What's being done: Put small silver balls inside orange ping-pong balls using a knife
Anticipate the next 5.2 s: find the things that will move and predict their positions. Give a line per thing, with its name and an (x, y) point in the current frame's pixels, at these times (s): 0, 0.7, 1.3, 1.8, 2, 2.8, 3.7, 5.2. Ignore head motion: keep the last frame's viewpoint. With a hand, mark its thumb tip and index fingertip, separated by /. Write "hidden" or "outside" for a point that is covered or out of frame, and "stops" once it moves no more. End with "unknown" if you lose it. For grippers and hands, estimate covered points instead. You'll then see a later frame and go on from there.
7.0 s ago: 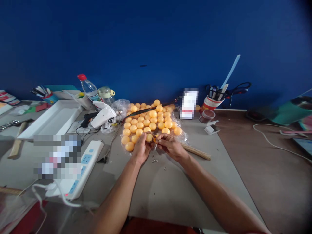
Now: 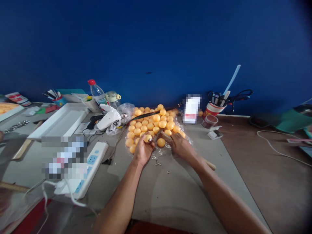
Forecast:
small hammer with wooden handle: (181, 146) (165, 144) (163, 142) stops
right hand: (172, 140)/(170, 140) (165, 143)/(163, 147) (167, 142)/(166, 148) (166, 143)/(165, 148) (166, 143)/(166, 148) (166, 144)/(167, 149) stops

